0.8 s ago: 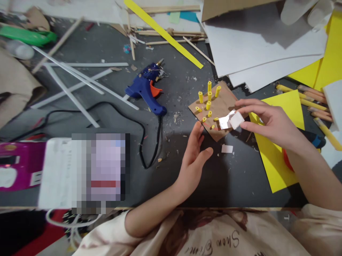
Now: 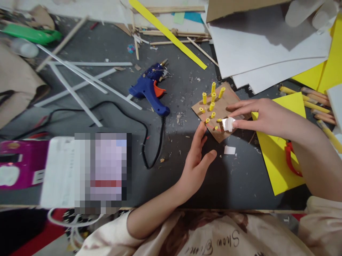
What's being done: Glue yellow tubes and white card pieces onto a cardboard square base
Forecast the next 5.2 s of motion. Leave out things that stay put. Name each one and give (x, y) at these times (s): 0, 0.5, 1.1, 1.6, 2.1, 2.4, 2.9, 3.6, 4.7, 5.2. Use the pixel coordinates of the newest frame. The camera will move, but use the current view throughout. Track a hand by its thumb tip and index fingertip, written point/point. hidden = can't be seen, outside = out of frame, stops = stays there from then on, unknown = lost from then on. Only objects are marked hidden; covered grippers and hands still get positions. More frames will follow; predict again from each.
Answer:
small white card piece: (229, 124) (222, 126) (223, 125) (221, 124) (222, 124) (222, 125) (221, 124) stops
right hand: (230, 124)/(226, 120) (221, 121)/(228, 122) (226, 129)/(222, 126) (225, 128)/(224, 129) (232, 120)/(225, 120) (229, 122)/(223, 122) (224, 126)/(224, 122) (226, 130)/(216, 122) (227, 148)/(220, 139) (223, 143)/(217, 129)

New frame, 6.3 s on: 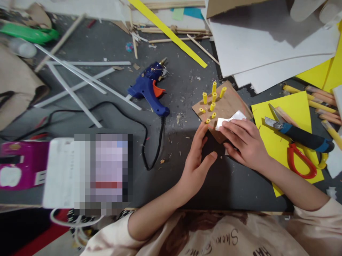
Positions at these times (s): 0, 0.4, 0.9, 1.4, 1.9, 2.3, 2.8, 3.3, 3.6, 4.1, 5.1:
small white card piece: (221, 124) (222, 124) (221, 125) (220, 124) (222, 125) (213, 122) (210, 123) stops
small white card piece: (227, 152) (227, 152) (227, 152) (227, 152) (227, 152) (227, 152) (230, 151) (223, 114) (209, 117) stops
left hand: (214, 152)/(207, 127) (214, 152)/(206, 125) (214, 152)/(206, 125) (214, 152)/(206, 126) (214, 152)/(206, 125) (208, 148)/(198, 121) (198, 144)/(191, 121) (199, 131)/(190, 108) (199, 129)/(193, 110) (204, 129)/(198, 112) (203, 129)/(200, 114)
right hand: (225, 143)/(217, 129) (240, 132)/(237, 121) (234, 137)/(222, 129) (227, 142)/(215, 128) (236, 133)/(239, 107) (243, 127)/(247, 102) (229, 154)/(232, 149) (219, 120)/(219, 115) (208, 119)/(203, 110) (218, 116)/(216, 113) (215, 115)/(212, 115)

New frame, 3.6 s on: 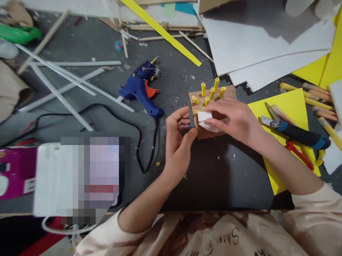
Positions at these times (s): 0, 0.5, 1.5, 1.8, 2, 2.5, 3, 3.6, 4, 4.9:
left hand: (195, 129)/(188, 111) (200, 130)/(193, 112) (199, 130)/(195, 114) (199, 130)/(196, 117) (199, 130)/(195, 117) (198, 129)/(194, 116) (197, 130)/(194, 116) (200, 131)/(205, 121) (200, 131)/(205, 121) (196, 127)/(197, 120)
right hand: (204, 119)/(198, 110) (214, 116)/(212, 112) (211, 114)/(208, 115) (210, 115)/(208, 116) (210, 115)/(208, 115) (209, 115)/(208, 116) (215, 109)/(211, 110) (209, 113)/(211, 119) (208, 114)/(209, 119) (207, 116)/(208, 119)

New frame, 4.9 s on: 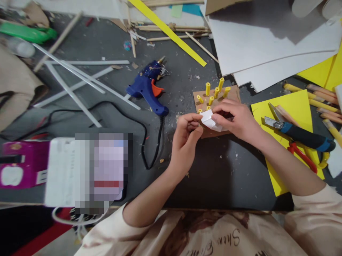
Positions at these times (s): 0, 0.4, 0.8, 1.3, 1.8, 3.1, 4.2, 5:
blue hot glue gun: (144, 84) (144, 84) (144, 84) (144, 84) (144, 84) (144, 84) (154, 83) (150, 84)
small white card piece: (206, 115) (206, 115) (205, 115) (206, 115) (206, 115) (228, 144) (224, 140) (235, 127)
left hand: (200, 126)/(200, 119) (200, 127)/(200, 116) (200, 127)/(199, 117) (202, 129)/(201, 120) (202, 128)/(201, 120) (221, 150)/(221, 138) (159, 108)/(135, 92) (173, 132)/(167, 108)
right hand: (210, 116)/(211, 118) (210, 116)/(211, 119) (210, 116)/(211, 119) (210, 115)/(212, 119) (210, 116)/(211, 118) (225, 149)/(225, 141) (223, 145)/(225, 138) (234, 134)/(234, 122)

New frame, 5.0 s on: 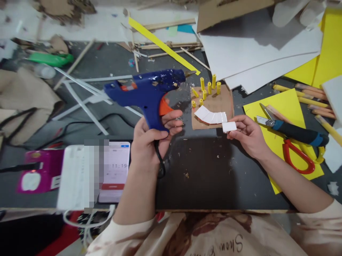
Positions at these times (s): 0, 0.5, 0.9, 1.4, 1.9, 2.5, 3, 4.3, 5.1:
blue hot glue gun: (149, 92) (177, 131) (176, 134) (180, 134) (178, 132) (175, 131) (180, 133) (181, 134) (156, 120)
left hand: (170, 134)/(165, 113) (195, 144)/(196, 138) (194, 141)/(188, 145) (193, 142)/(186, 147) (191, 139)/(185, 143) (189, 138)/(183, 142) (195, 140)/(191, 143) (194, 139)/(185, 147) (176, 124)/(173, 126)
right hand: (228, 133)/(229, 122) (228, 129)/(230, 119) (227, 130)/(229, 120) (227, 131)/(229, 120) (226, 132)/(228, 122) (228, 132)/(234, 126) (225, 131)/(226, 119) (225, 132)/(226, 126) (233, 128)/(234, 121)

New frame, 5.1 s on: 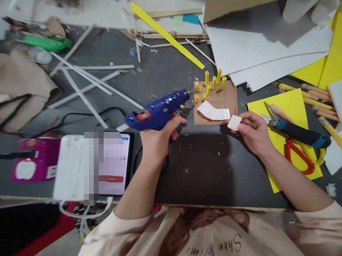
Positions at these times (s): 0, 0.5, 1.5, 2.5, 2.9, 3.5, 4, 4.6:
blue hot glue gun: (158, 114) (157, 105) (153, 86) stops
cardboard square base with yellow tubes: (215, 102) (215, 102) (214, 109) (220, 106) stops
small white card piece: (205, 108) (205, 108) (212, 121) (226, 117) (226, 118) hidden hidden hidden
small white card piece: (234, 122) (234, 124) (234, 97) (234, 114) (233, 118) (229, 117) (225, 119) (225, 119)
right hand: (237, 126)/(238, 119) (236, 128)/(239, 120) (233, 97)/(238, 96) (233, 115)/(230, 110) (233, 118)/(229, 115) (224, 119)/(226, 117) (229, 118)/(226, 116) (228, 118)/(229, 118)

